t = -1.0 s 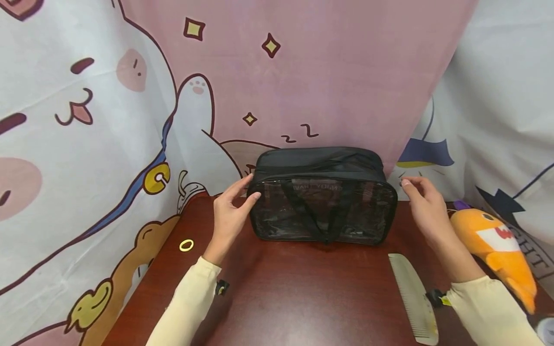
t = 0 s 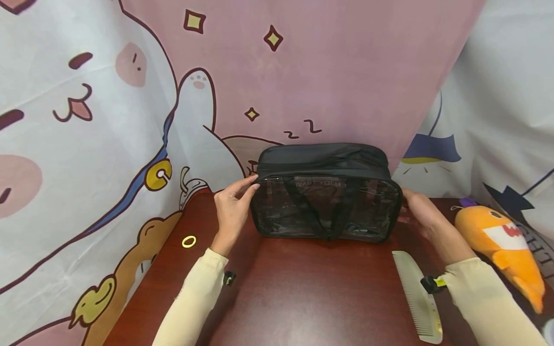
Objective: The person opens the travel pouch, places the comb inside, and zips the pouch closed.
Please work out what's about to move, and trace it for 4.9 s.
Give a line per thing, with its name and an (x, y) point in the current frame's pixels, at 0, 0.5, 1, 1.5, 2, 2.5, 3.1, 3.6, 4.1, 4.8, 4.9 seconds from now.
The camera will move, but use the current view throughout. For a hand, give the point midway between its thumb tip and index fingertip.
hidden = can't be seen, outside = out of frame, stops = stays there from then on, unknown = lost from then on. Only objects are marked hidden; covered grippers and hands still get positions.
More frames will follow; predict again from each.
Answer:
right hand: (399, 193) (399, 198) (394, 202) (406, 194) (402, 170) (383, 154) (356, 144) (343, 146) (321, 145) (293, 152) (288, 154)

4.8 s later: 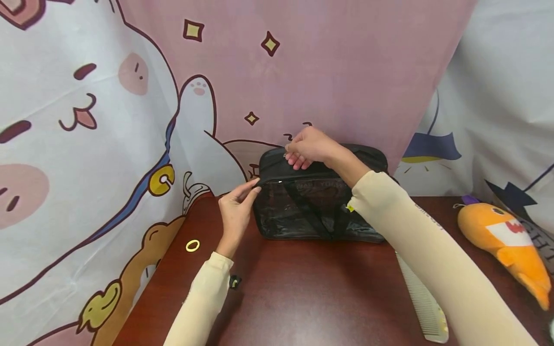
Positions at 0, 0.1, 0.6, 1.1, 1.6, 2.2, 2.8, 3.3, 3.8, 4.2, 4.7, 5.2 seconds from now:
left hand: (264, 183) (264, 183) (264, 184) (264, 184) (265, 185) (264, 184) (263, 184) (260, 178) (283, 160) (293, 167) stops
right hand: (292, 154) (288, 156) (272, 162) (263, 167) (262, 168) (266, 167) (268, 156) (310, 138) (383, 150) (400, 184) (405, 228) (420, 263)

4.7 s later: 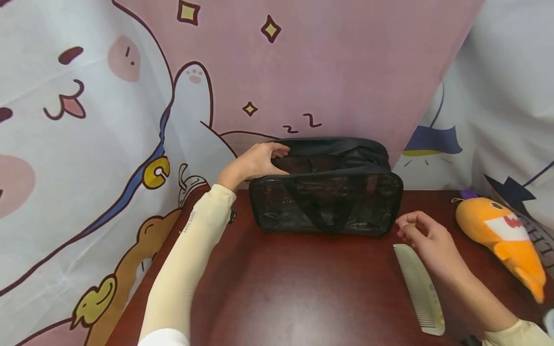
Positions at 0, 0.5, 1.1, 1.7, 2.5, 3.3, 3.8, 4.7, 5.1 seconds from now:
cream plastic comb: (420, 288) (420, 288) (417, 288) (424, 288) (445, 245) (441, 155) (384, 124) (318, 136) (315, 150)
right hand: (406, 223) (420, 257) (430, 288) (431, 288) (462, 239) (455, 162) (403, 130) (333, 140) (328, 152)

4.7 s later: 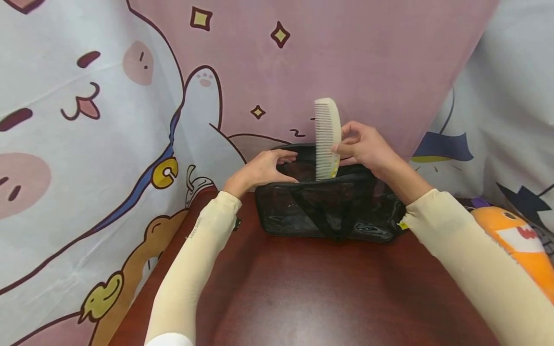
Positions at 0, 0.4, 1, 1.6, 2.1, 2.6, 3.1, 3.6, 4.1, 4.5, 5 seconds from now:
cream plastic comb: (327, 139) (324, 153) (321, 169) (320, 217) stops
left hand: (303, 167) (303, 166) (302, 163) (301, 159) (276, 155) (263, 181) (265, 187) stops
right hand: (340, 144) (336, 156) (337, 167) (341, 157) (341, 145) (331, 142) (299, 149) (267, 160) (269, 170) (274, 172) (270, 173)

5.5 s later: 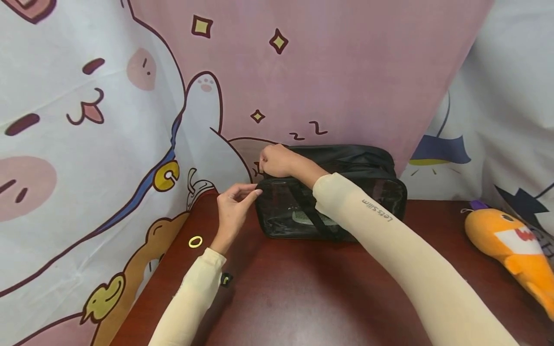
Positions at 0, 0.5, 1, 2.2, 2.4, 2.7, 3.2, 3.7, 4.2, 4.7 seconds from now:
right hand: (268, 167) (275, 161) (280, 166) (304, 150) (312, 148) (328, 147) (361, 148) (399, 158) (423, 190) (416, 204)

